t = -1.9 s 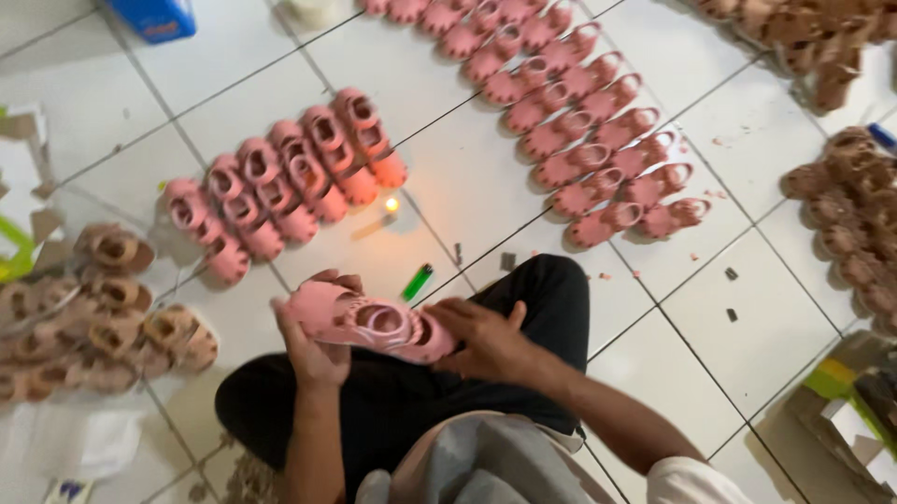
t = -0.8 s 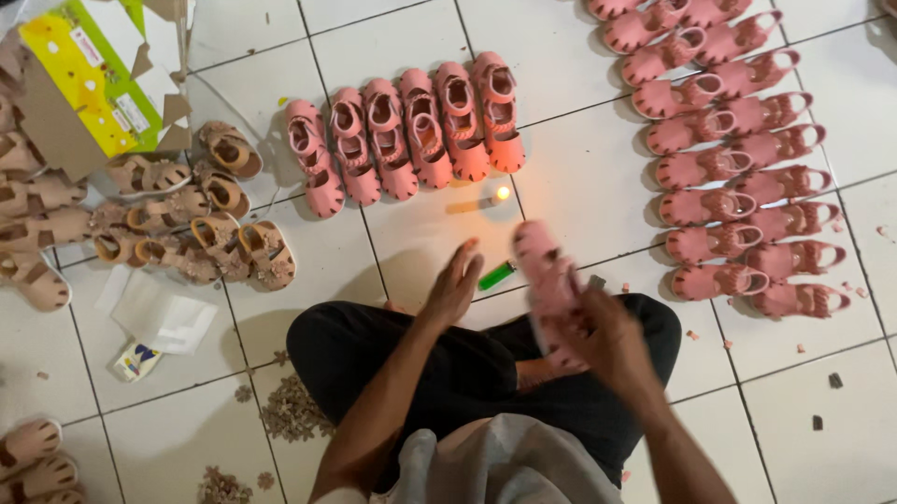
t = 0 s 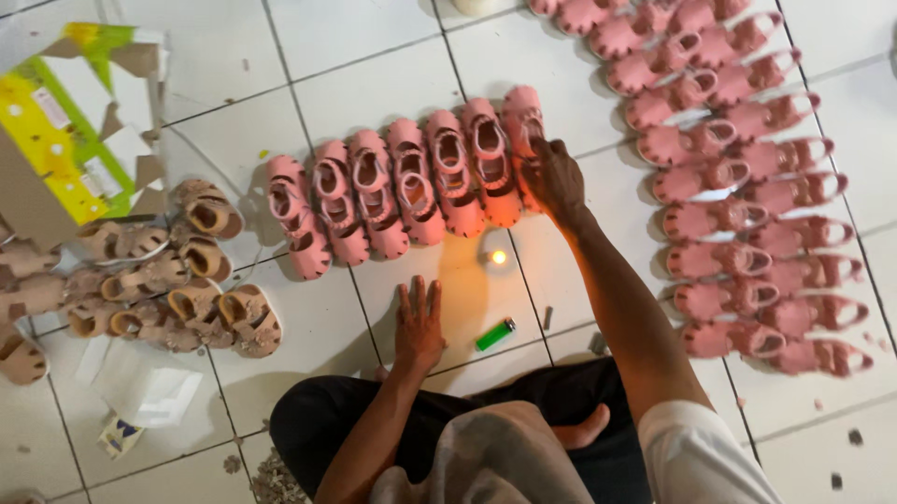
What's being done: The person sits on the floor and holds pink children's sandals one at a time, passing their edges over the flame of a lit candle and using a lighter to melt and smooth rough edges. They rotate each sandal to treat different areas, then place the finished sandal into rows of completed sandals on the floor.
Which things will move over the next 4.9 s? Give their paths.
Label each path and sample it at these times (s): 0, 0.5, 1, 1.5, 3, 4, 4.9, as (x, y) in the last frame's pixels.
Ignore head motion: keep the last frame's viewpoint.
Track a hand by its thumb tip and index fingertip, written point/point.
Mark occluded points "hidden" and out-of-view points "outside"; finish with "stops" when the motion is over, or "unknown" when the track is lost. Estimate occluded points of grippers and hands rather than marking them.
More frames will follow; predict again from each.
pink child's sandal: (812, 312) (812, 312) (812, 312) (811, 316) (498, 374) (538, 266) (547, 261)
pink child's sandal: (819, 357) (819, 357) (819, 357) (822, 357) (588, 354) stops
left hand: (447, 343)/(435, 282) (441, 341)/(430, 281) (435, 339)/(422, 290) (430, 347)/(410, 303) (462, 343)/(494, 338) (466, 272)/(473, 247) (465, 275)/(473, 251)
right hand: (517, 158)/(527, 127) (614, 290)/(625, 279) (773, 350)/(811, 351) (818, 334)/(842, 320) (537, 375)/(511, 362) (544, 268)/(555, 238) (543, 285)/(575, 242)

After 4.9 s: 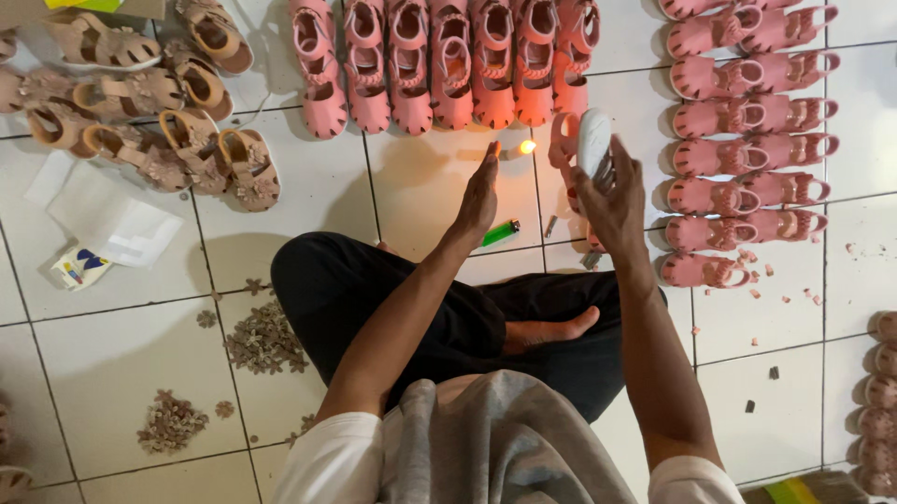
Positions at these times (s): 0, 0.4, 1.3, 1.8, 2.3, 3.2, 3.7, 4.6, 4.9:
pink child's sandal: (580, 151) (551, 135) (557, 152) (527, 260) (537, 290) (555, 311) (560, 319) (535, 303) (427, 195)
pink child's sandal: (596, 235) (596, 235) (596, 235) (596, 235) (596, 235) (596, 235) (596, 235) (596, 235) (618, 220)
left hand: (491, 157)/(497, 141) (482, 158)/(487, 142) (500, 164)/(498, 142) (546, 286)/(544, 238) (538, 296)/(549, 254) (546, 356)/(551, 274) (560, 369)/(563, 284) (528, 318)/(530, 265) (418, 182)/(419, 190)
right hand: (574, 171)/(613, 134) (548, 162)/(577, 115) (544, 185)/(579, 135) (557, 255)/(554, 245) (581, 278)/(562, 269) (562, 325)/(576, 282) (567, 315)/(577, 293) (555, 305)/(561, 283) (600, 231)/(628, 222)

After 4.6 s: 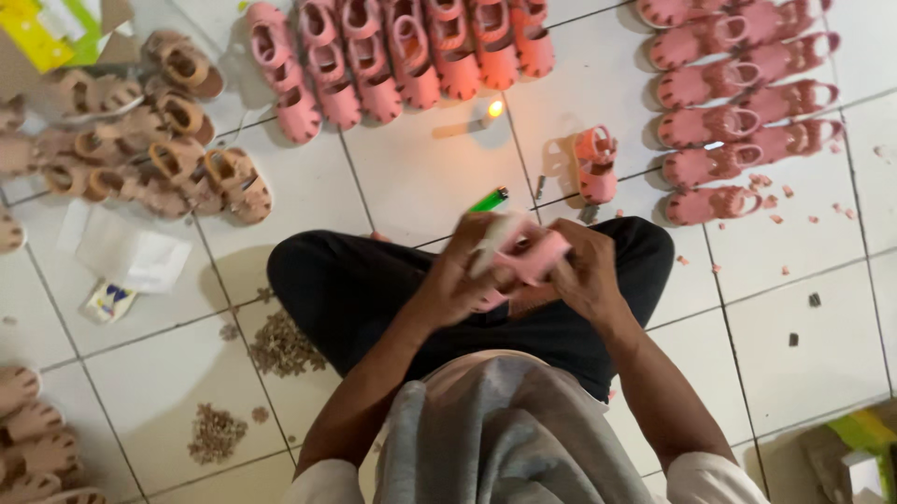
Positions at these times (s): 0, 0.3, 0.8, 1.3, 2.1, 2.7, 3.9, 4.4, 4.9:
pink child's sandal: (516, 256) (407, 177) (385, 176) stops
pink child's sandal: (596, 165) (602, 164) (590, 159) (556, 206) (526, 97) (540, 84) (490, 138) (504, 211) (513, 263)
left hand: (506, 269)/(503, 219) (395, 165)/(400, 174) (431, 176)/(424, 165) (498, 178)/(509, 184) (461, 118)/(465, 95) (457, 122)/(461, 101) (483, 158)/(475, 126) (521, 232)/(509, 209) (483, 242)/(522, 229)
right hand: (538, 255)/(542, 233) (587, 180)/(615, 165) (569, 187)/(612, 163) (572, 207)/(569, 188) (541, 90)/(550, 71) (532, 113)/(567, 59) (495, 173)/(534, 100) (530, 197)/(514, 199) (550, 242)/(534, 231)

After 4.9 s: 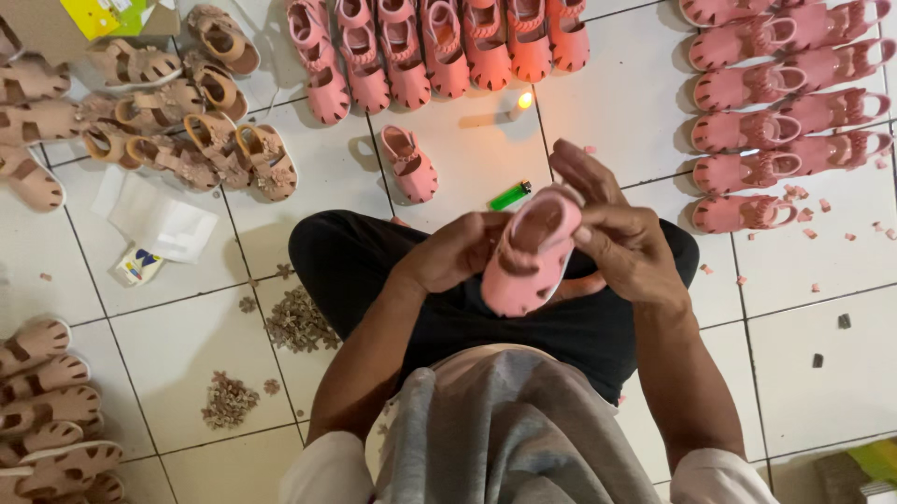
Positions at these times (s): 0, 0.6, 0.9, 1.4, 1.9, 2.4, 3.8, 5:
pink child's sandal: (531, 252) (549, 255) (551, 263) (555, 256) (556, 259) (507, 243) (532, 226) (576, 169)
left hand: (503, 231)/(543, 222) (527, 286)/(538, 218) (539, 305)/(545, 220) (547, 302)/(551, 214) (533, 267)/(543, 211) (474, 218)/(506, 208) (512, 223)/(517, 211) (419, 152)/(411, 143)
right hand: (570, 234)/(555, 222) (578, 257)/(577, 223) (557, 272)/(575, 234) (565, 266)/(574, 226) (567, 255)/(573, 236) (544, 250)/(546, 224) (530, 248)/(545, 193) (603, 169)/(604, 165)

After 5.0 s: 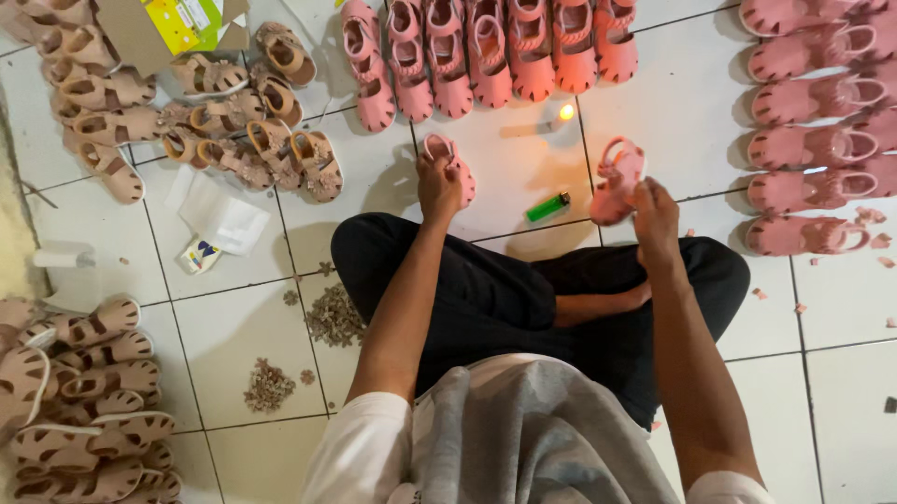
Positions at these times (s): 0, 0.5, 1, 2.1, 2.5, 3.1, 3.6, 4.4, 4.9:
pink child's sandal: (450, 169) (536, 224) (532, 240) (533, 233) (551, 245) (552, 268) (528, 248) (484, 278) (477, 256)
pink child's sandal: (617, 182) (647, 183) (647, 183) (647, 183) (647, 183) (647, 183) (638, 178) (554, 277) (530, 303)
left hand: (459, 161)/(451, 152) (517, 242)/(520, 215) (520, 229)/(533, 203) (539, 244)/(510, 196) (556, 277)/(559, 201) (535, 243)/(558, 225) (502, 239)/(521, 218) (499, 249)/(513, 250) (492, 221)/(494, 189)
right hand: (646, 183)/(648, 179) (572, 237)/(561, 191) (562, 259)/(564, 206) (560, 240)/(563, 222) (592, 239)/(592, 234) (606, 243)/(596, 248) (613, 211)/(651, 188) (567, 312)/(564, 241) (530, 302)/(518, 252)

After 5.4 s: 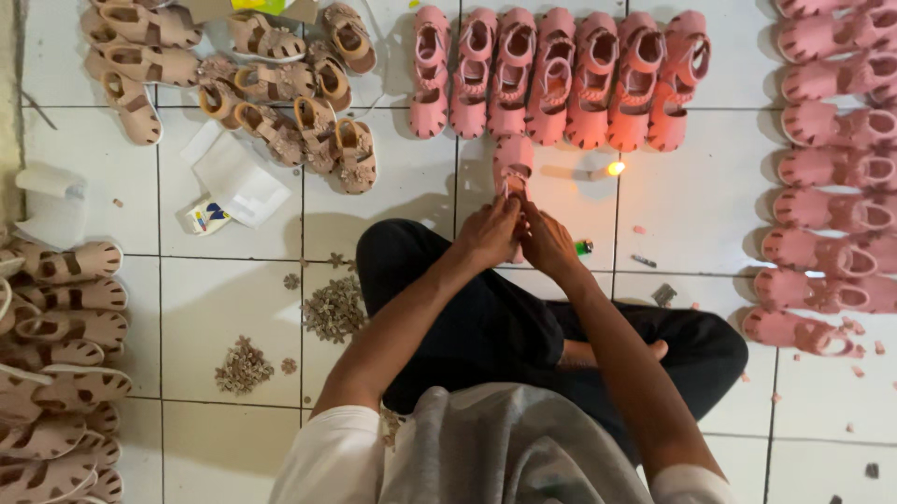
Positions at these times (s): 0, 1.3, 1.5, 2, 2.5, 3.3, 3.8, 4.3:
pink child's sandal: (513, 164) outside outside outside stops
pink child's sandal: (517, 231) outside outside outside outside outside outside outside
left hand: (519, 240)/(513, 207) outside outside outside (447, 15)/outside (447, 6)/outside (440, 26)/outside (687, 291)/(700, 265)
right hand: (522, 232)/(520, 199) (477, 262)/(478, 201) (475, 263)/(478, 202) (496, 170)/(498, 140) outside outside (711, 274)/(731, 265) (811, 318)/(856, 298)

